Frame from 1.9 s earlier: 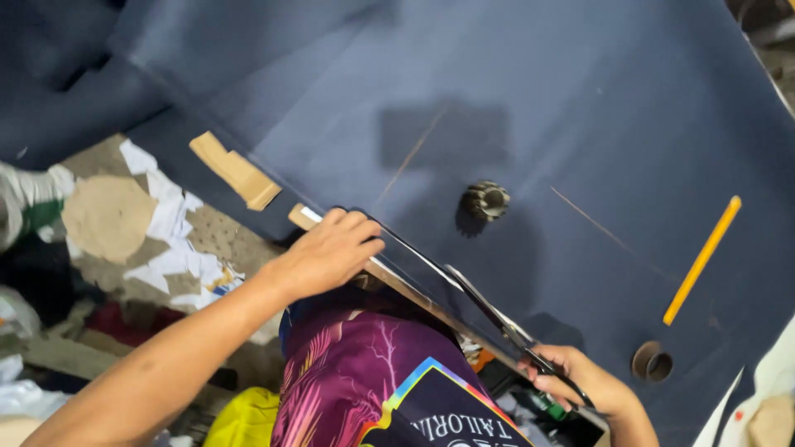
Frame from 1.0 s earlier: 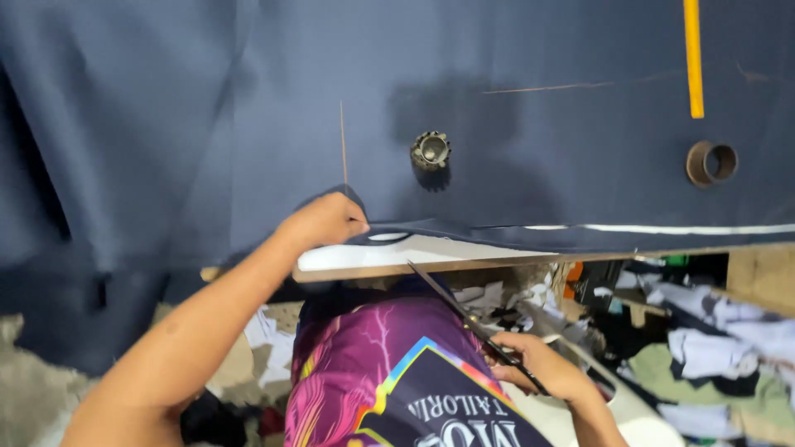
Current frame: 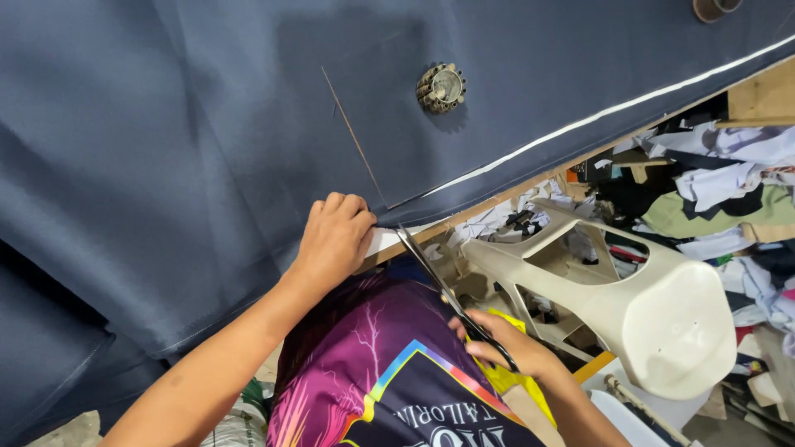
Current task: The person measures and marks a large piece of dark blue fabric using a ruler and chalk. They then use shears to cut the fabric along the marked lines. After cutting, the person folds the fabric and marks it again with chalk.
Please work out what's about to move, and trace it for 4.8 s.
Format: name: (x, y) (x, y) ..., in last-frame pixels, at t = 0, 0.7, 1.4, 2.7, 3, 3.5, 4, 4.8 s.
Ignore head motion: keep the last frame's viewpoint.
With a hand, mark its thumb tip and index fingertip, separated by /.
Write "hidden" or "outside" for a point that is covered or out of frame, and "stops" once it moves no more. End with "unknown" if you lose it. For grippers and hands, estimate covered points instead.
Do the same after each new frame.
black-handled tailor's shears: (451, 300) (423, 254) (399, 219) (598, 277) (672, 279) (698, 236) (778, 150) outside
large dark blue fabric sheet: (286, 124) (272, 126) (258, 107) outside stops
long dark blue fabric strip: (596, 133) (596, 133) (596, 133) (575, 137) (680, 110) (702, 72) (631, 66) outside
left hand: (370, 224)/(371, 224) (378, 239)/(379, 228) (377, 242)/(380, 229) (428, 198)/(429, 190) (693, 85)/(679, 106) outside (770, 45)/(775, 42) outside
right hand: (464, 344)/(452, 327) (432, 304)/(428, 292) (400, 246)/(403, 256) (588, 298)/(590, 292) (659, 294)/(658, 295) (688, 245)/(679, 249) (772, 159)/(759, 164) outside

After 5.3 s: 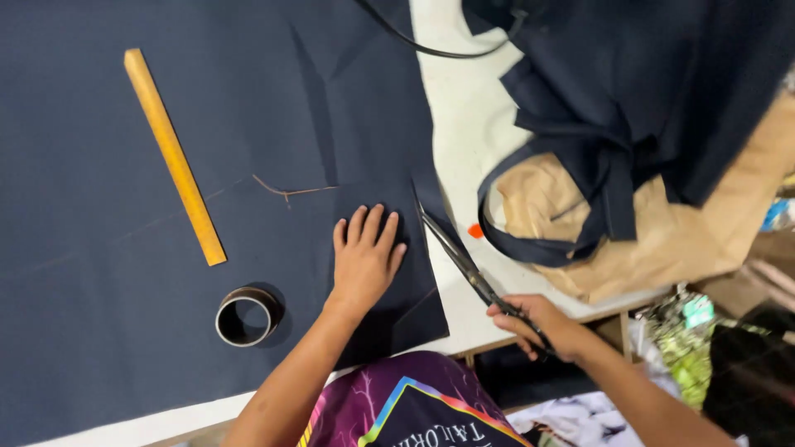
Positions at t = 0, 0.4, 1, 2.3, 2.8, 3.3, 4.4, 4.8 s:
black-handled tailor's shears: (481, 283) (503, 199) (478, 181) (412, 188) (392, 204) (364, 225) (357, 234) (356, 227)
yellow ruler: (174, 156) (174, 156) (174, 156) (174, 156) (174, 156) (174, 156) (172, 141) (179, 117)
left hand: (401, 244)/(393, 216) (405, 243)/(394, 213) (401, 243)/(391, 214) (396, 250)/(387, 220) (281, 231)/(278, 209) (279, 233)/(276, 208) (202, 195)/(174, 176) (157, 150)/(154, 123)
right hand: (495, 320)/(488, 315) (526, 230)/(525, 221) (513, 207)/(514, 195) (440, 211)/(440, 195) (413, 234)/(421, 218) (373, 260)/(383, 243) (358, 280)/(375, 259) (369, 263)/(372, 259)

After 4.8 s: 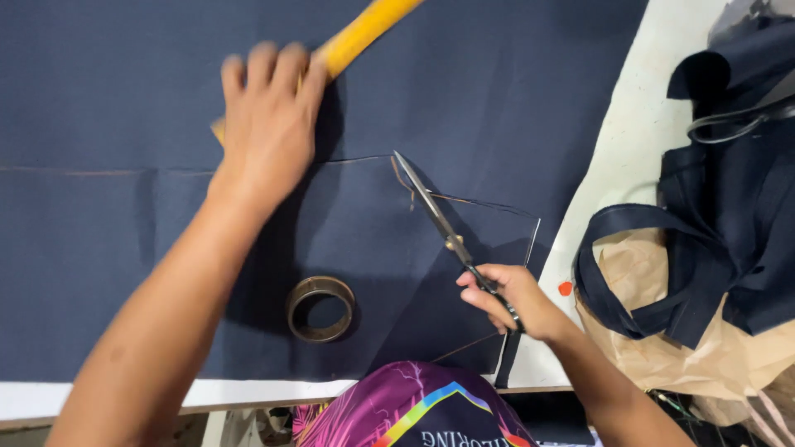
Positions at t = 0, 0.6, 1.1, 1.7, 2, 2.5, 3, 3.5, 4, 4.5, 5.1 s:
black-handled tailor's shears: (457, 246) (495, 179) (490, 174) (492, 166) (484, 166) (470, 170) (460, 165) (434, 163) (366, 162) (348, 168) (281, 171)
yellow ruler: (338, 52) (309, 2) stops
left hand: (307, 91)/(318, 55) (374, 229)/(387, 212) (374, 224)/(386, 210) (375, 224)/(386, 212) (373, 226)/(386, 211) (372, 225)/(383, 212) (372, 224)/(385, 213) (375, 226)/(384, 213) (374, 228)/(386, 211) (202, 267)/(205, 242) (207, 271)/(204, 242)
right hand: (465, 293)/(461, 285) (537, 225)/(526, 204) (533, 211)/(516, 195) (526, 204)/(532, 187) (527, 212)/(516, 188) (511, 216)/(498, 190) (502, 210)/(485, 183) (473, 217)/(467, 180) (401, 216)/(422, 183) (382, 225)/(386, 186) (306, 229)/(319, 184)

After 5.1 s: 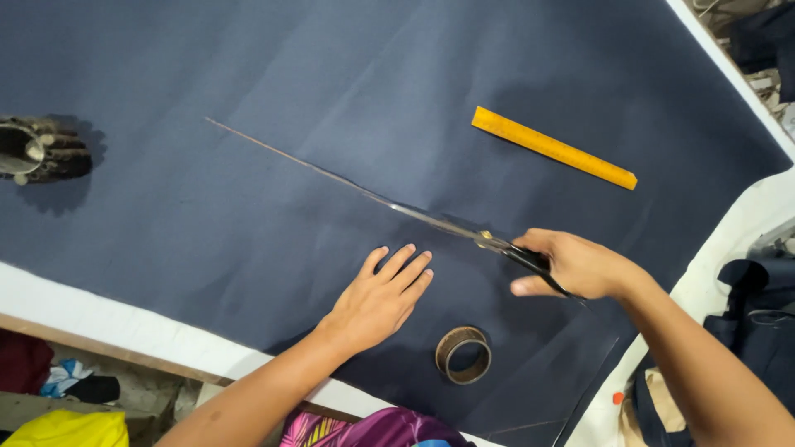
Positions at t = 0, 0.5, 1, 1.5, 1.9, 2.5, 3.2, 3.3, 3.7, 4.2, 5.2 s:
black-handled tailor's shears: (493, 243) (494, 215) (496, 251) (487, 251) (458, 240) (418, 218) (385, 188) (366, 180) (363, 178) (327, 161) (229, 115)
left hand: (414, 296)/(428, 275) (418, 294)/(431, 274) (412, 302)/(426, 274) (351, 279)/(367, 264) (356, 284)/(375, 267) (352, 278)/(368, 265) (350, 281)/(368, 266) (350, 282)/(369, 268) (266, 251)/(278, 228) (217, 231)/(231, 220) (209, 229)/(228, 227)
right hand: (512, 293)/(511, 261) (526, 289)/(522, 238) (518, 297)/(510, 263) (507, 299)/(500, 260) (478, 276)/(486, 261) (417, 253)/(436, 233) (365, 222)/(377, 202) (338, 212)/(358, 191) (328, 205)/(347, 189) (270, 179)/(295, 161) (120, 109)/(157, 103)

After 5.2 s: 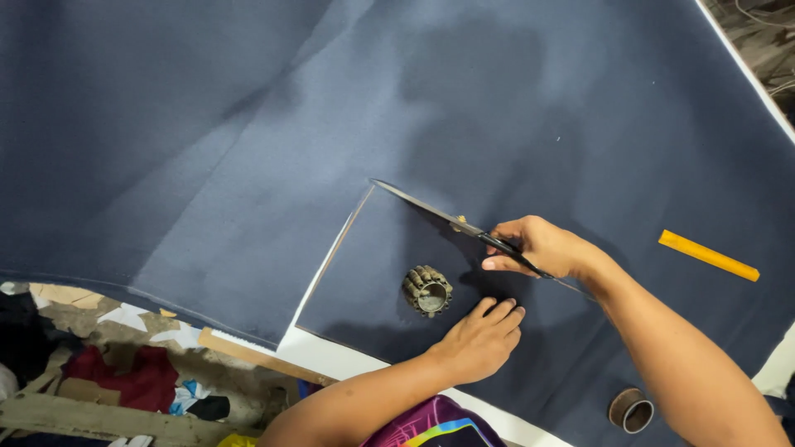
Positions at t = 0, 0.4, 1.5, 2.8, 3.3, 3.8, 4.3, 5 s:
black-handled tailor's shears: (468, 230) (476, 233) outside outside stops
yellow ruler: (709, 256) (709, 256) (709, 256) (715, 240) (756, 292) outside outside outside
brown metal ring weight: (631, 411) (631, 411) (631, 411) (625, 406) (630, 382) stops
large dark blue fabric sheet: (397, 137) (397, 137) (744, 267) (758, 298) stops
left hand: (508, 338)/(512, 333) (509, 395)/(514, 369) (553, 221)/(577, 204) (660, 222)/(664, 206) (701, 287)/(704, 269) outside outside outside
right hand: (484, 267)/(501, 260) (496, 276)/(496, 257) outside (636, 414)/(635, 409) (652, 396)/(638, 383) outside/(724, 438) stops

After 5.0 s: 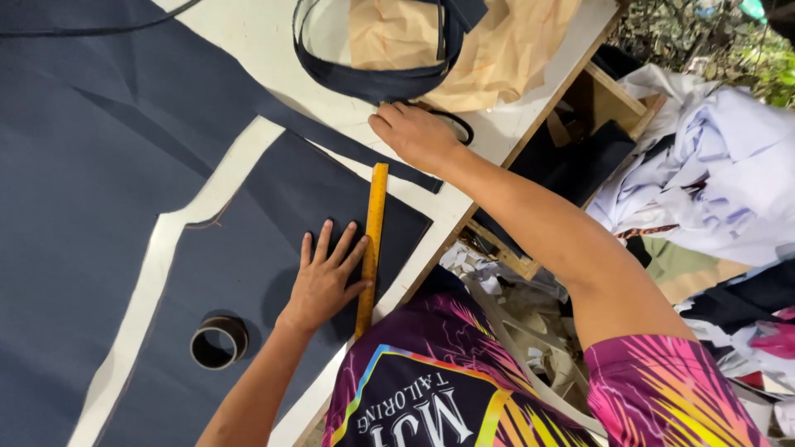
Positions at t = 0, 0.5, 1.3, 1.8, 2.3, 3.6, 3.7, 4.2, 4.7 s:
orange tailor's chalk: hidden (474, 136) hidden hidden hidden hidden hidden hidden (406, 219)
dark blue fabric panel: (255, 286) (255, 286) (262, 268) stops
left hand: (371, 283)/(369, 237) (376, 289)/(375, 240) (371, 290)/(373, 242) (369, 289)/(370, 241) (368, 291)/(363, 238) (369, 288)/(378, 250) (369, 289)/(380, 252) (365, 288)/(372, 252) (367, 289)/(373, 251)
right hand: (386, 124)/(379, 124) (471, 127)/(457, 111) (420, 230)/(423, 224) (392, 224)/(405, 228) (367, 210)/(373, 216) (397, 217)/(395, 203) (373, 210)/(371, 187) (412, 196)/(417, 179) (404, 220)/(398, 210)

